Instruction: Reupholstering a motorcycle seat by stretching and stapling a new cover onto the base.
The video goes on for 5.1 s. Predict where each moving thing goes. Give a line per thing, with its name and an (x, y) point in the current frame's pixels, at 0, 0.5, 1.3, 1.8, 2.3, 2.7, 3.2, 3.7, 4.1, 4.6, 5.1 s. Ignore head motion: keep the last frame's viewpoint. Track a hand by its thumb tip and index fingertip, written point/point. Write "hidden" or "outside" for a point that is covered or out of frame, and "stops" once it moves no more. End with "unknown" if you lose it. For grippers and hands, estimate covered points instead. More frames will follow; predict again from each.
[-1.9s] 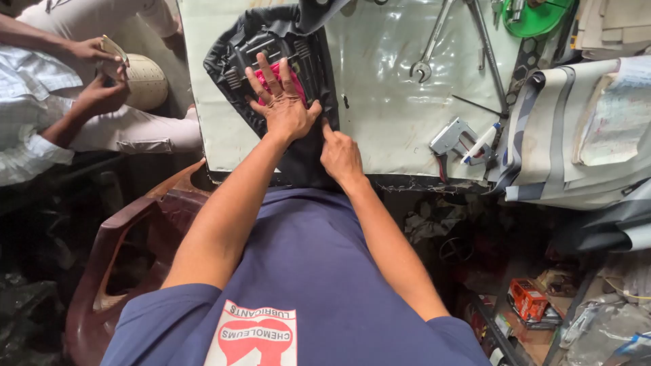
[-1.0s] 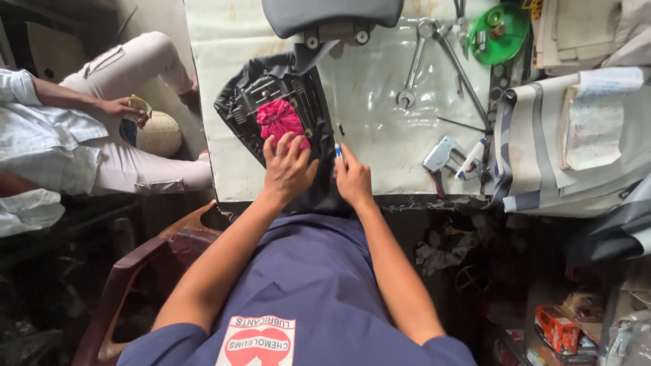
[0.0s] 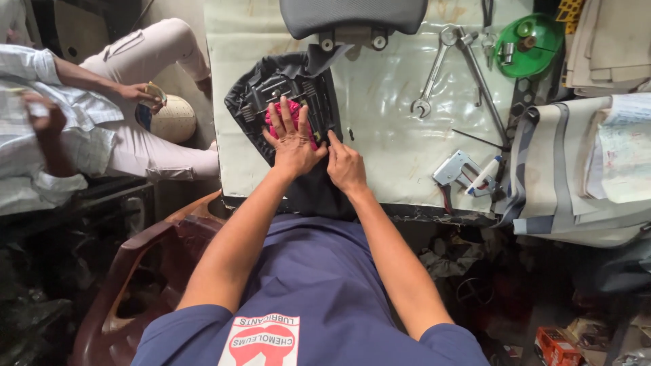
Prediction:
black motorcycle seat with cover: (290, 130) (291, 130) (285, 145) (282, 146) (279, 148) (277, 149) (273, 143) (275, 145) (282, 145) (286, 150) (275, 144)
blue and white utility knife: hidden hidden (326, 165) (324, 158) (322, 152) (321, 147) (320, 143) (316, 153) (316, 151) hidden hidden
left hand: (326, 149)/(303, 105) (328, 150)/(305, 105) (317, 180)/(297, 167) unknown
right hand: (331, 148)/(330, 131) (331, 151)/(329, 135) (331, 175)/(329, 159) (287, 222)/(278, 219) (245, 222)/(237, 218) (322, 153)/(320, 143) (317, 147)/(313, 135) (317, 157)/(313, 147) (318, 157)/(313, 151) (329, 157)/(315, 146) (323, 157)/(305, 150)

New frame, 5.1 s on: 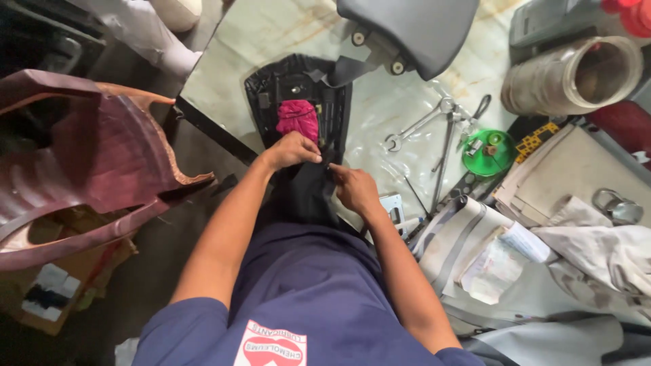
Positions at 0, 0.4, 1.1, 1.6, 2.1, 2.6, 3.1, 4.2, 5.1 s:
black motorcycle seat with cover: (302, 134) (306, 133) (320, 126) (311, 121) (303, 112) (303, 117) (303, 125) (349, 129) (349, 116)
blue and white utility knife: hidden hidden (333, 190) (302, 191) (257, 198) (263, 219) (319, 226) (399, 238) (426, 237)
pointed grey vinyl offcut: hidden hidden hidden (301, 162) (302, 152) (330, 166) (378, 159) stops
left hand: (318, 159)/(318, 157) (319, 163)/(317, 163) (327, 149)/(325, 149) (342, 142)/(341, 142) (350, 133)/(350, 135) (369, 145)/(370, 148) (268, 145)/(260, 138) (352, 201)/(389, 169) (361, 183)/(403, 158)
right hand: (339, 181)/(328, 163) (334, 195)/(328, 173) (332, 195)/(333, 183) (305, 196)/(305, 186) (263, 204)/(264, 193) (265, 227)/(267, 218) (299, 223)/(311, 222) (387, 225)/(401, 236) (407, 223)/(417, 228)

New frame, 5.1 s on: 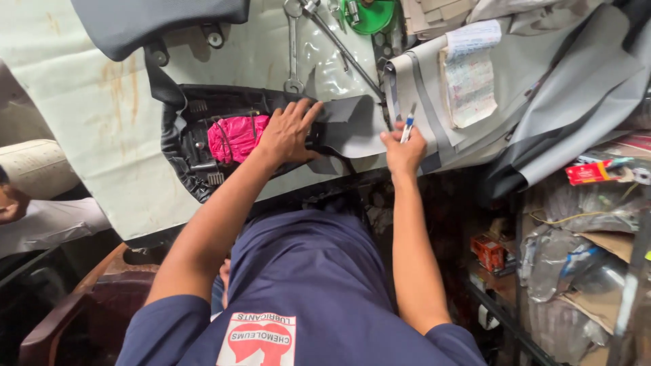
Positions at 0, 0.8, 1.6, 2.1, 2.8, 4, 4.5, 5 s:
black motorcycle seat with cover: (249, 137) (216, 148) (209, 157) (207, 149) (202, 161) (195, 163) (182, 157) (168, 136)
blue and white utility knife: (408, 126) (342, 122) (312, 133) (317, 136) (300, 114) (285, 161) (265, 133) (261, 122)
left hand: (318, 161)/(318, 106) (270, 180)/(284, 147) (295, 168)/(283, 151) (291, 148)/(287, 133) (272, 133)/(277, 122) (263, 128)/(279, 129) (246, 122)/(275, 125) (248, 116)/(273, 115)
right hand: (383, 136)/(394, 128) (339, 134)/(338, 131) (303, 143)/(315, 143) (312, 141)/(321, 144) (292, 123)/(305, 119) (282, 164)/(287, 153) (262, 142)/(269, 129) (258, 130)/(265, 118)

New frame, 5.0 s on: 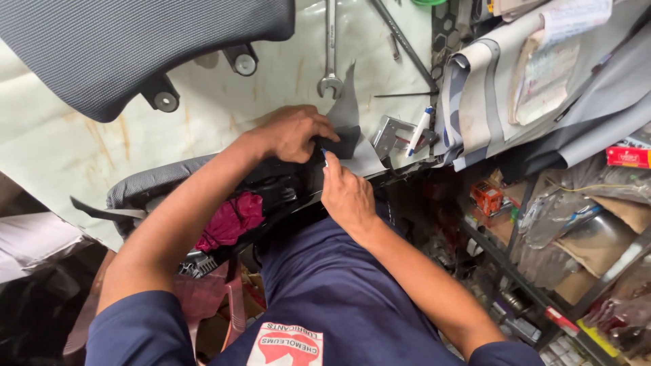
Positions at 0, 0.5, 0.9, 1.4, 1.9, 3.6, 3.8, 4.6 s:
black motorcycle seat with cover: (229, 208) (227, 207) (232, 222) (239, 227) (245, 230) (247, 217) (247, 217) (251, 221)
blue and white utility knife: (325, 158) (321, 154) (318, 157) (315, 160) (317, 164) (332, 193) (337, 201) (450, 104)
left hand: (305, 146)/(334, 141) (307, 151)/(332, 140) (307, 154)/(324, 148) (307, 166)/(324, 152) (304, 167)/(323, 151) (299, 153)/(320, 140) (301, 152)/(323, 135) (323, 170)/(313, 141)
right hand: (325, 171)/(330, 152) (324, 170)/(324, 149) (324, 177)/(319, 154) (323, 183)/(318, 159) (324, 189)/(319, 160) (333, 213)/(330, 190) (334, 219)/(332, 196) (369, 161)/(379, 131)

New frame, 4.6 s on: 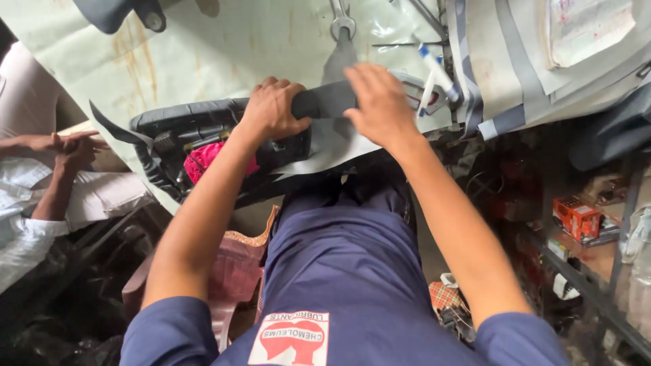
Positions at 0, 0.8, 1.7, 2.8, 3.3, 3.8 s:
black motorcycle seat with cover: (219, 147) (225, 147) (236, 154) (234, 159) (236, 163) (229, 156)
wide black and grey vinyl offcut: hidden hidden hidden (346, 145) (365, 147) (361, 137)
left hand: (305, 120)/(300, 91) (321, 143)/(316, 141) (325, 132)/(323, 125) (321, 131)/(315, 118) (317, 117)/(311, 114) (313, 119)/(315, 119)
right hand: (348, 109)/(354, 69) (330, 145)/(333, 141) (343, 137)/(345, 130) (341, 128)/(348, 125) (389, 121)/(394, 121) (399, 112)/(402, 114)

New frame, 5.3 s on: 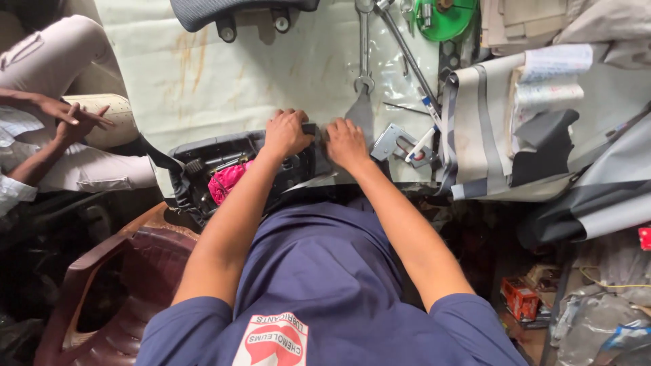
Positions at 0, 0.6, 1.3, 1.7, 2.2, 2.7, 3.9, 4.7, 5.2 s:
black motorcycle seat with cover: (239, 171) (236, 167) (235, 169) (246, 170) (273, 186) (359, 167) (294, 180) (292, 173) (285, 161)
left hand: (310, 136)/(308, 116) (313, 137)/(311, 128) (304, 152)/(297, 114) (299, 153)/(292, 127) (303, 220)/(275, 205) (346, 155)/(323, 99) (277, 131)/(264, 142) (264, 118)/(260, 133) (280, 136)/(254, 121)
right hand: (331, 142)/(330, 130) (328, 133)/(326, 129) (386, 99)/(405, 70) (327, 141)/(315, 120) (316, 199)/(313, 185) (470, 160)/(422, 138) (288, 132)/(312, 111) (283, 113)/(317, 103) (291, 147)/(302, 130)

